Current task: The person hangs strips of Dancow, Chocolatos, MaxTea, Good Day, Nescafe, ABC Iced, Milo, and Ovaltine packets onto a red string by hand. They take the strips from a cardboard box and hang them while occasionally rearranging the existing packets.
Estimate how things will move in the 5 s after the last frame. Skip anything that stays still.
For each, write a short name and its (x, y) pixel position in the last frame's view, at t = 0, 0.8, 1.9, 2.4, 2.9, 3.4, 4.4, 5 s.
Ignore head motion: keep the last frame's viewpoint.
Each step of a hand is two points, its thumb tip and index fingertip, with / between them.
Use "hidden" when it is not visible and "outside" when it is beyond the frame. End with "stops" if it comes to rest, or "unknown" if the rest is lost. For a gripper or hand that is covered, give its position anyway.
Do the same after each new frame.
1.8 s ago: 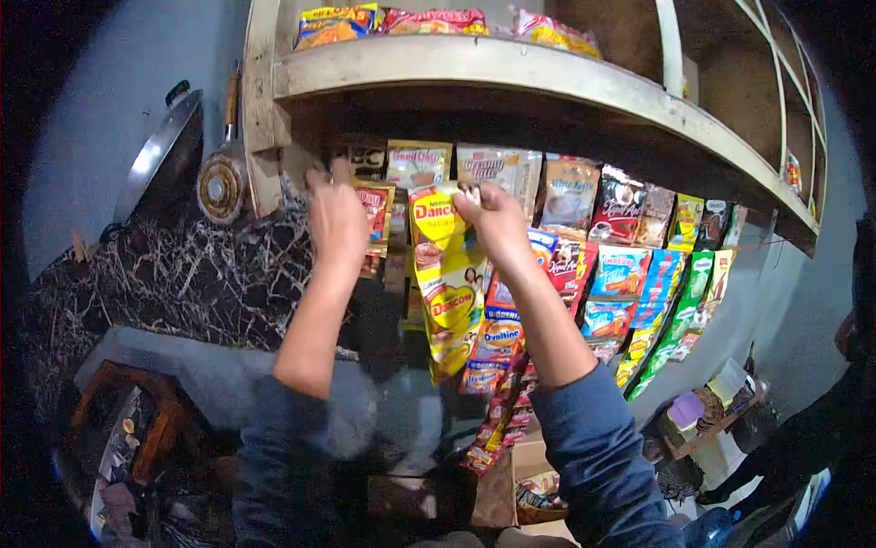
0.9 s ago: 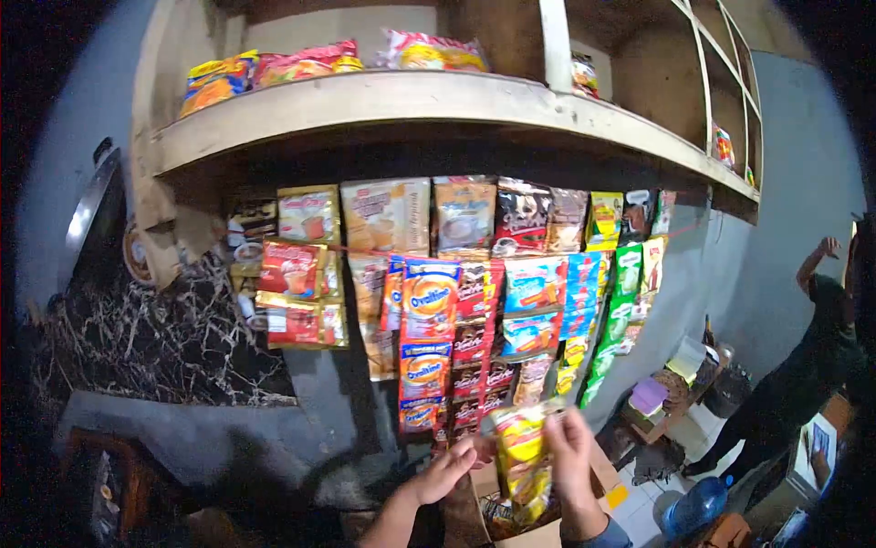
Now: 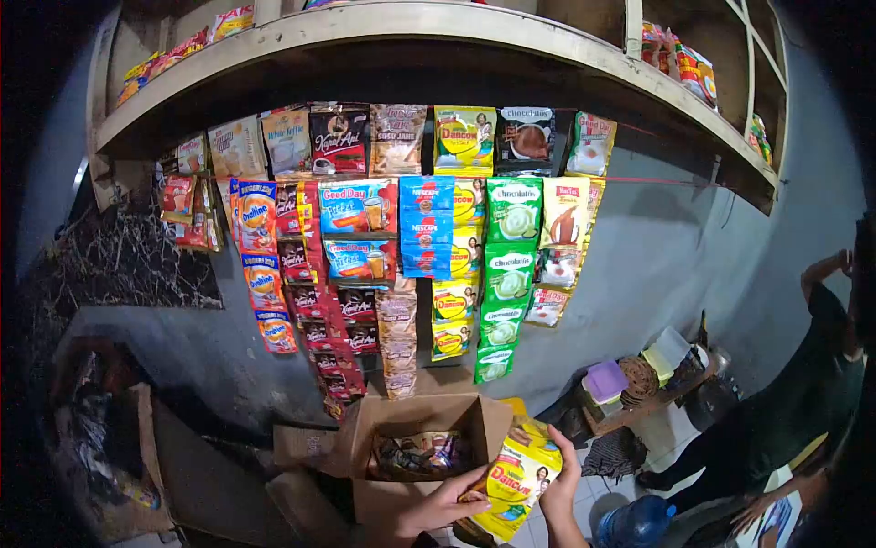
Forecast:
yellow Dancow sachet strip: (515, 482) (636, 264) (618, 128) (603, 190) (603, 203) (611, 209) stops
left hand: (491, 505)/(497, 466) (599, 339)/(597, 325) (633, 86)/(629, 84) (649, 133)/(624, 120) (627, 153)/(631, 131) (491, 411)/(487, 398) (434, 474)/(432, 476) (427, 478)/(427, 474)
right hand: (530, 459)/(553, 426) (687, 177)/(666, 167) (671, 169)/(671, 167) (646, 148)/(642, 151) (635, 158)/(644, 150) (528, 394)/(526, 385) (465, 476)/(467, 472) (443, 453)/(441, 445)

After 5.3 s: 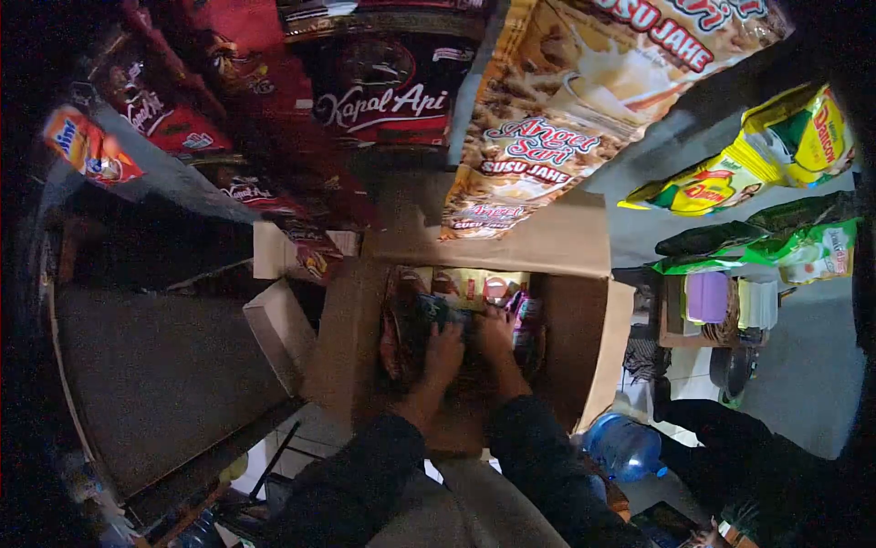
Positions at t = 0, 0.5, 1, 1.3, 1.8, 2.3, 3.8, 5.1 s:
green and blue ABC Iced sachet strip: (445, 315) (453, 319) (450, 316) (451, 317) (437, 316) (611, 503) hidden hidden
green Milo sachet strip: hidden hidden (480, 380) (448, 386) (402, 391) (286, 530) hidden hidden
left hand: (453, 340)/(451, 333) (454, 357)/(451, 344) (466, 374)/(462, 365) (431, 388)/(423, 392) (334, 377)/(342, 384) (214, 505)/(217, 478) unknown
right hand: (477, 325)/(478, 310) (492, 323)/(498, 320) (484, 323)/(491, 320) (485, 312)/(495, 310) (478, 328)/(484, 315) (704, 481)/(679, 483) (412, 446)/(490, 402) unknown

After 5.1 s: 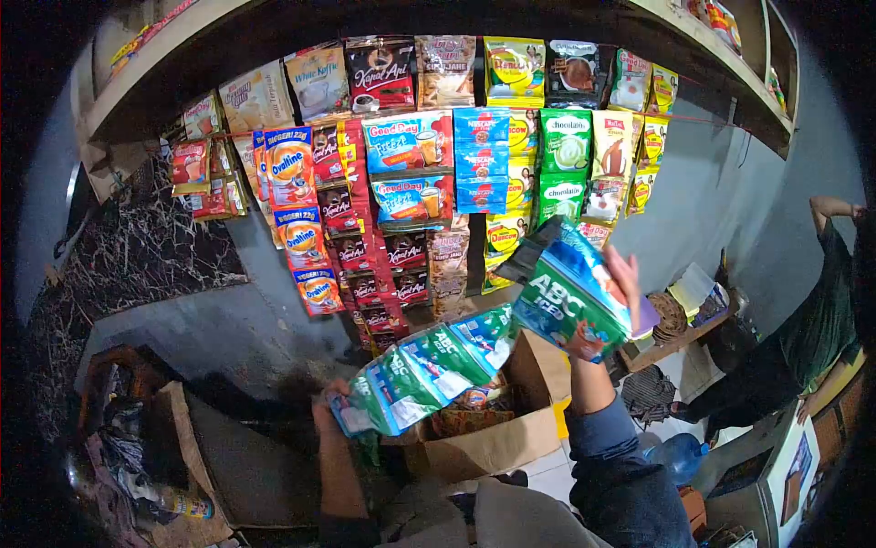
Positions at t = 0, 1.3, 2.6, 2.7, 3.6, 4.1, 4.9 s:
green and blue ABC Iced sachet strip: (493, 336) (489, 419) (640, 221) (655, 243) (643, 257) (657, 260) (682, 201)
green Milo sachet strip: hidden (443, 455) (622, 336) (649, 318) (650, 317) (659, 318) (643, 336)
cream MaxTea sachet: (613, 144) (613, 144) (613, 144) (613, 144) (628, 145) (670, 139) hidden
left hand: (323, 393)/(333, 386) (481, 413)/(497, 396) (622, 279)/(603, 263) (644, 252)/(613, 236) (640, 248)/(621, 236) (656, 258)/(636, 238) (654, 303)/(650, 306)
right hand: (599, 279)/(610, 255) (512, 370)/(497, 367) (668, 207)/(675, 150) (661, 207)/(658, 156) (643, 121)/(649, 111) (686, 127)/(690, 117) (693, 107)/(685, 95)

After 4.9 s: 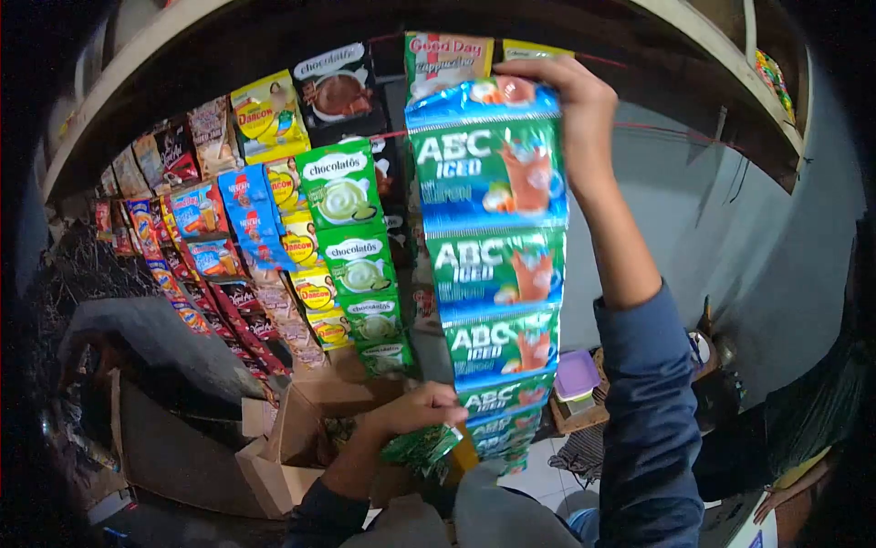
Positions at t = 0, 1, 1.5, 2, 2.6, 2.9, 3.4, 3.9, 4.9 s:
green and blue ABC Iced sachet strip: (493, 274) (387, 230) (383, 199) (415, 197) (443, 256) (438, 176) (455, 225) (439, 237) (439, 247)
green Milo sachet strip: (424, 449) (248, 248) (259, 186) (309, 223) (354, 293) (316, 227) (331, 288) (359, 285) (343, 377)
left hand: (458, 412)/(465, 410) (256, 93)/(273, 105) (286, 25)/(301, 28) (339, 68)/(323, 95) (382, 166)/(401, 161) (328, 97)/(361, 82) (346, 177)/(365, 187) (380, 200)/(384, 197) (284, 300)/(285, 272)
right hand: (533, 89)/(516, 70) (478, 102)/(477, 119) (457, 142)/(442, 95) (490, 90)/(504, 106) (462, 178)/(471, 178) (457, 55)/(453, 62) (456, 119)/(470, 119) (449, 128)/(475, 128) (411, 380)/(394, 360)

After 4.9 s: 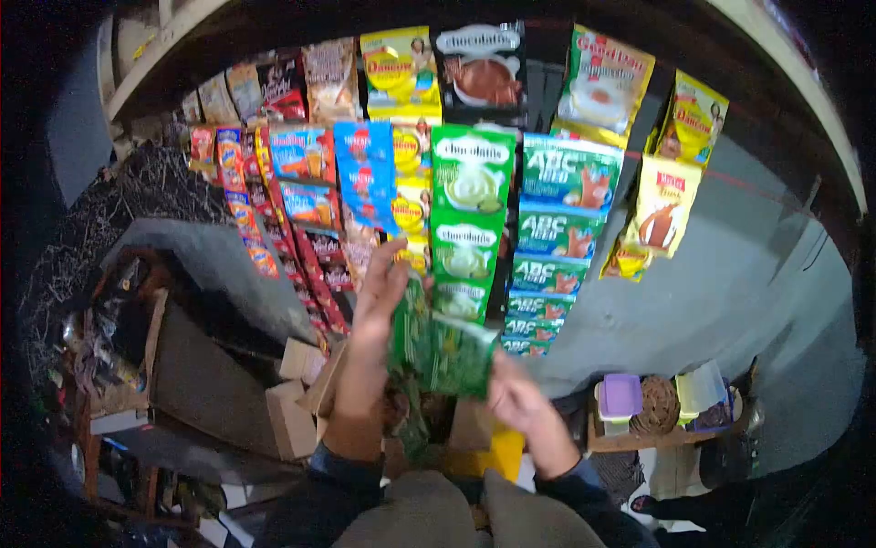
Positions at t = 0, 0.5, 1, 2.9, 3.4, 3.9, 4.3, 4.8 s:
green Milo sachet strip: (435, 359) (471, 370) (544, 385) (338, 326) (398, 417) (401, 416) (406, 427) (374, 372)
left hand: (396, 270)/(400, 240) (465, 317)/(512, 320) (464, 392)/(531, 400) (361, 337)/(377, 315) (395, 375)/(407, 385) (372, 397)/(370, 398) (386, 415)/(383, 411) (374, 389)/(373, 376)
right hand: (497, 374)/(483, 349) (558, 342)/(535, 277) (720, 267)/(710, 263) (340, 259)/(349, 272) (404, 400)/(402, 380) (422, 412)/(425, 407) (424, 425)/(426, 418) (375, 367)/(380, 358)

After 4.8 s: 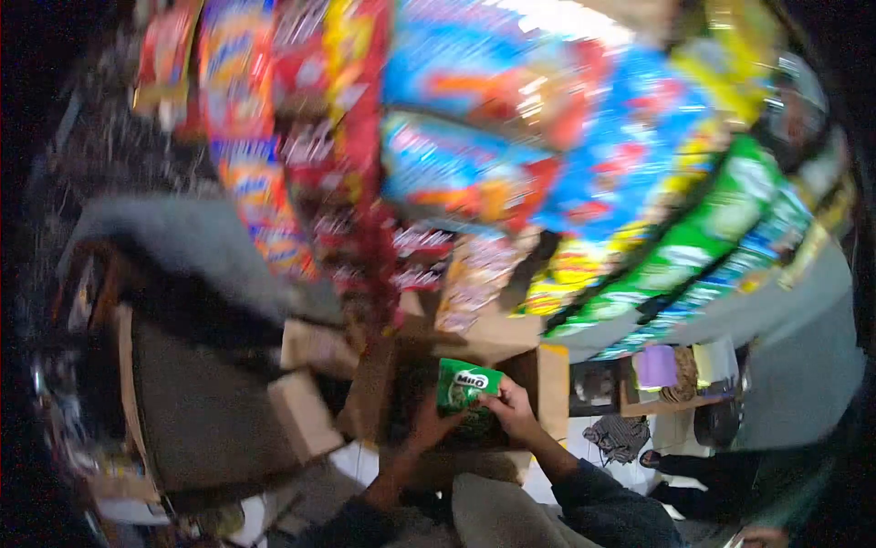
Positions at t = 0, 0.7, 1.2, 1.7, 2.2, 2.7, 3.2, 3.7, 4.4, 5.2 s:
green and blue ABC Iced sachet strip: (732, 274) (766, 301) (820, 350) (820, 350) (820, 350) (820, 350) (820, 350) (820, 350) (752, 297) (732, 279)
green Milo sachet strip: (467, 393) (544, 340) (537, 262) (589, 203) (563, 205) (628, 172) (598, 185) (583, 205) (581, 210) (599, 234)
green Chocolatos sachet strip: (677, 247) (677, 247) (697, 271) (784, 333) (784, 333) (784, 333) (735, 305) (708, 282) stops
left hand: (462, 410)/(451, 391) (783, 332)/(771, 264) unknown
right hand: (483, 395)/(486, 381) (779, 209)/(799, 200) (772, 183)/(784, 181) (808, 137)/(810, 107) (755, 110)/(749, 100) (756, 161)/(756, 161) (763, 181)/(769, 189) (758, 196)/(756, 204) (813, 243)/(818, 243) (537, 418)/(534, 412)

